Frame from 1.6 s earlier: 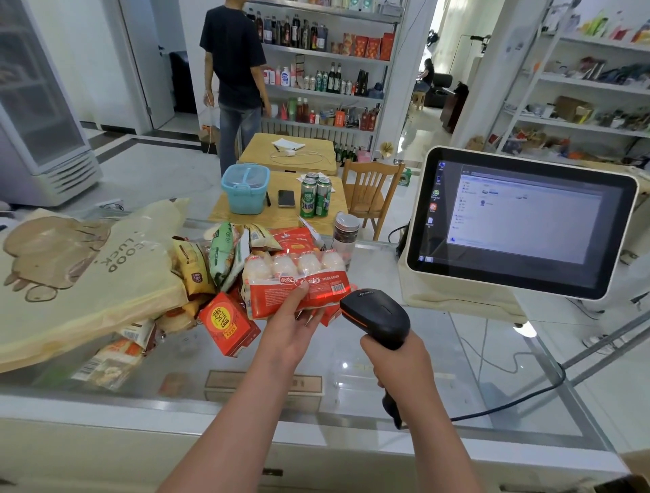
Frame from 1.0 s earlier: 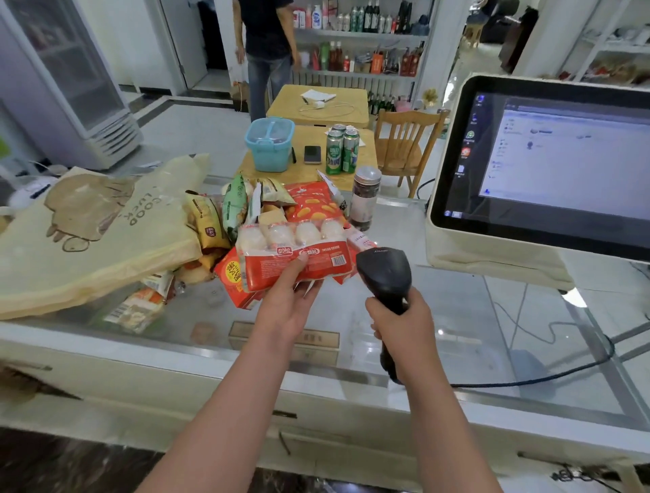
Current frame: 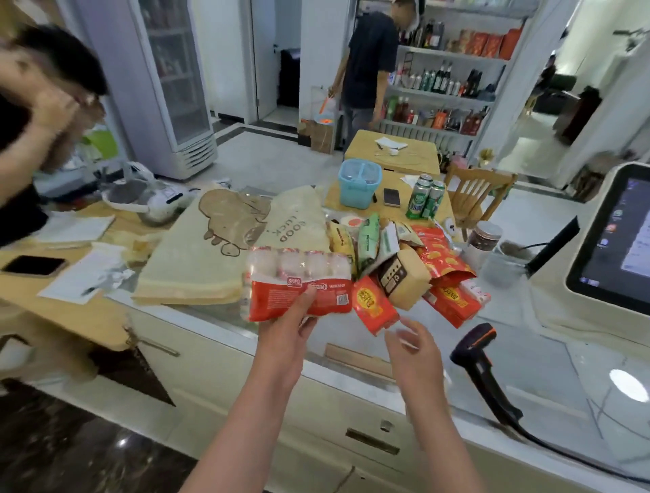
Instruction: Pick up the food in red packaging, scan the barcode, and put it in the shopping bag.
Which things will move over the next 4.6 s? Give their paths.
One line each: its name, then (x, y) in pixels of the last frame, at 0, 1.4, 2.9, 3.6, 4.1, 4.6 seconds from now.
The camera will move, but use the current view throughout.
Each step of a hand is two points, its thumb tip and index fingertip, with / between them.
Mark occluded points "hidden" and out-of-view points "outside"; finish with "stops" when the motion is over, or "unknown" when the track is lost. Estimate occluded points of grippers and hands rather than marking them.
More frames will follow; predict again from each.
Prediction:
red-wrapped pack of yogurt drink bottles: (298, 284) (307, 222) (272, 184) hidden hidden hidden
yellow capybara plastic shopping bag: (229, 249) (226, 250) (275, 232) (263, 239) (240, 243) (253, 246)
left hand: (316, 290)/(300, 273) (235, 245)/(242, 240) (223, 129)/(236, 130) (224, 119)/(233, 121) (243, 210)/(270, 202) (372, 250)/(380, 247)
right hand: (386, 328)/(398, 315) (332, 223)/(348, 211) (269, 181)/(275, 190) unknown

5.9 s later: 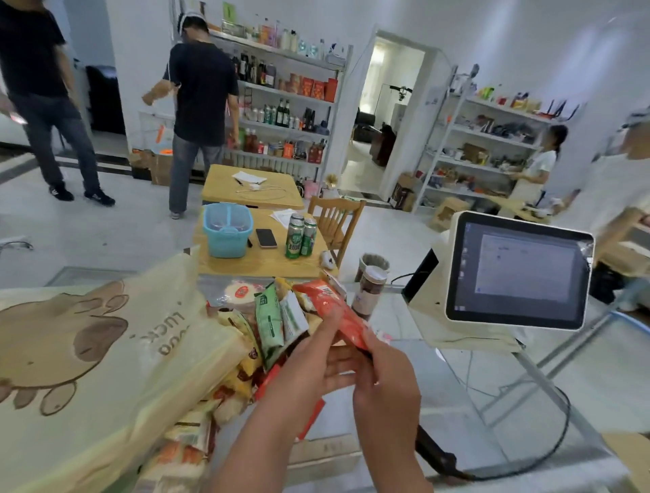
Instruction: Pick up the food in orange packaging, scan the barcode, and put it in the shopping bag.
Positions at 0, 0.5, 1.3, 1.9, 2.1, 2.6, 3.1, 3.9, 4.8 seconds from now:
black handheld barcode scanner: (426, 444) (426, 444) (426, 444) (426, 444) (426, 444) (413, 422) (413, 415) (472, 376) (478, 377)
red-orange snack pouch with chip pictures: (335, 313) (310, 318) (382, 306) (384, 302) (382, 304) (351, 318) (346, 309) (355, 301) (356, 299)
left hand: (345, 307)/(368, 334) (319, 356)/(320, 336) (438, 353)/(429, 326) (449, 354)/(432, 325) (442, 363)/(422, 326) (399, 353)/(390, 332) (388, 341)/(375, 319) (391, 330)/(375, 307) (393, 331)/(374, 308)
right hand: (371, 354)/(364, 330) (309, 370)/(310, 360) (444, 347)/(431, 340) (445, 351)/(437, 346) (439, 351)/(432, 343) (409, 427)/(418, 400) (408, 427)/(412, 416) (457, 391)/(457, 391) (458, 390)/(457, 388)

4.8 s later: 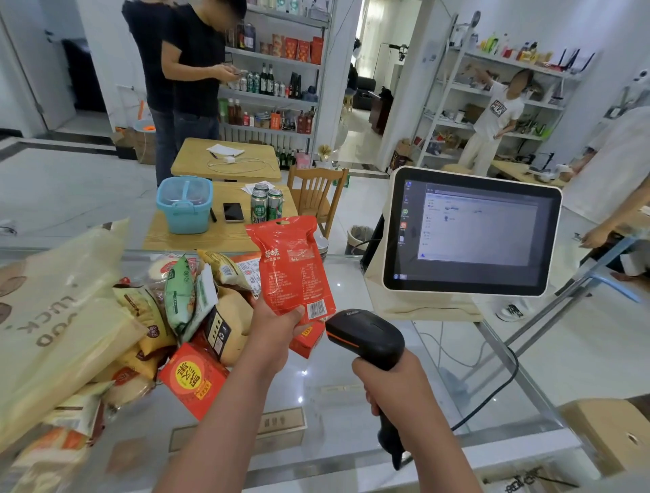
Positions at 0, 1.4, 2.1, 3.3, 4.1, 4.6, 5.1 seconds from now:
black handheld barcode scanner: (377, 352) (336, 375) (317, 394) stops
yellow capybara plastic shopping bag: (56, 321) (56, 321) (56, 321) outside outside outside outside
red-orange snack pouch with chip pictures: (291, 270) (289, 292) outside outside outside outside hidden
left hand: (305, 304)/(290, 279) (273, 325)/(265, 292) (41, 430)/(36, 354) outside outside outside outside
right hand: (356, 366)/(356, 364) (308, 364)/(329, 337) (64, 334)/(82, 316) outside outside outside (102, 326)/(100, 314)

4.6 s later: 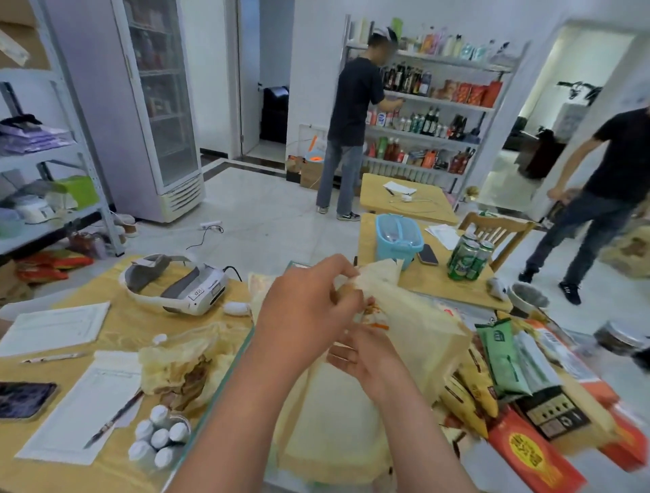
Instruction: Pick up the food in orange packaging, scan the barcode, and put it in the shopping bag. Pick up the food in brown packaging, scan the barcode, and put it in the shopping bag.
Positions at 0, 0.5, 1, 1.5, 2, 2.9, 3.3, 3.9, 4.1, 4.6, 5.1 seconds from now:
yellow capybara plastic shopping bag: (361, 371) (341, 359) (387, 370) stops
brown paper package with dark label: (564, 415) (564, 415) (559, 410) outside outside (648, 389) outside outside outside outside (630, 401)
left hand: (358, 284)/(359, 271) (495, 348)/(455, 355) (601, 377)/(588, 382) (649, 416)/(594, 438) outside outside outside outside outside outside outside/(640, 415)
right hand: (339, 323)/(329, 322) (524, 394)/(520, 381) (574, 421)/(588, 412) outside outside outside outside outside outside outside outside

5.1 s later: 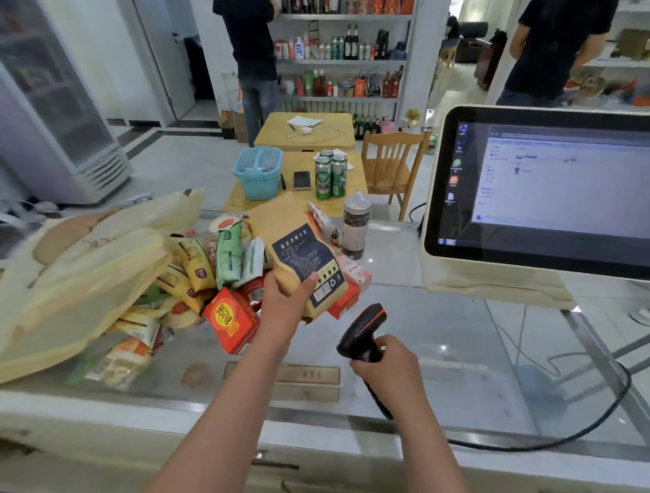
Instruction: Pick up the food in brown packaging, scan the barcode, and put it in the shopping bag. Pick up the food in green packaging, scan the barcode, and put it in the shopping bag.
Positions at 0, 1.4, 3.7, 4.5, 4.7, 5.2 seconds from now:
yellow capybara plastic shopping bag: (81, 280) (70, 283) (44, 261) (94, 275) stops
brown paper package with dark label: (300, 256) (81, 378) hidden hidden hidden hidden
pale green and white sachet: (252, 259) (252, 259) (252, 259) (250, 255) (249, 230) (229, 239)
left hand: (314, 273)/(293, 264) (15, 335)/(20, 316) (11, 207)/(9, 216) (175, 221)/(178, 238) (183, 219)/(186, 239) (216, 242)/(226, 226)
right hand: (354, 359)/(365, 346) (82, 385)/(110, 354) (94, 264)/(81, 265) (255, 259)/(247, 263) (261, 230)/(254, 243) (246, 243)/(281, 222)

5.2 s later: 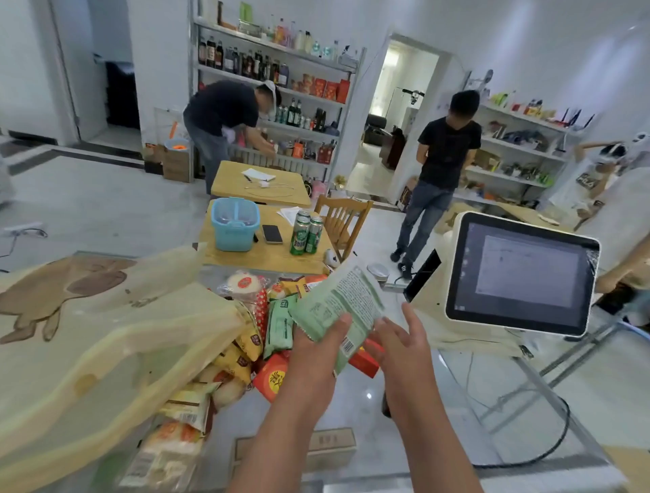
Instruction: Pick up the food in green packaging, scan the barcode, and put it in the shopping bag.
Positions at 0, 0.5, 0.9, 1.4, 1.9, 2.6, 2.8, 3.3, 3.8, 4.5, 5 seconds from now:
black handheld barcode scanner: (388, 405) (388, 405) (388, 405) (388, 405) (400, 410) (466, 380) (472, 378) (481, 378) (478, 380) (418, 406) (446, 419)
pale green and white sachet: (338, 310) (381, 342) (415, 335) (393, 332) (366, 341) (371, 331) (373, 331) (375, 330) (373, 332) (356, 360) (317, 367)
left hand: (349, 316)/(341, 299) (367, 303)/(366, 302) (417, 283)/(412, 288) (413, 321)/(403, 311) (387, 346)/(378, 326) (393, 335)/(378, 314) (395, 334)/(379, 314) (397, 333)/(378, 309) (396, 336)/(379, 312) (376, 361)/(366, 343) (334, 360)/(328, 343)
right hand: (376, 317)/(391, 298) (405, 340)/(398, 324) (451, 359)/(436, 355) (432, 367)/(431, 328) (402, 423)/(401, 395) (453, 392)/(455, 381) (458, 391)/(460, 380) (465, 390)/(467, 381) (459, 390)/(462, 379) (403, 423)/(413, 413) (370, 377)/(373, 348)

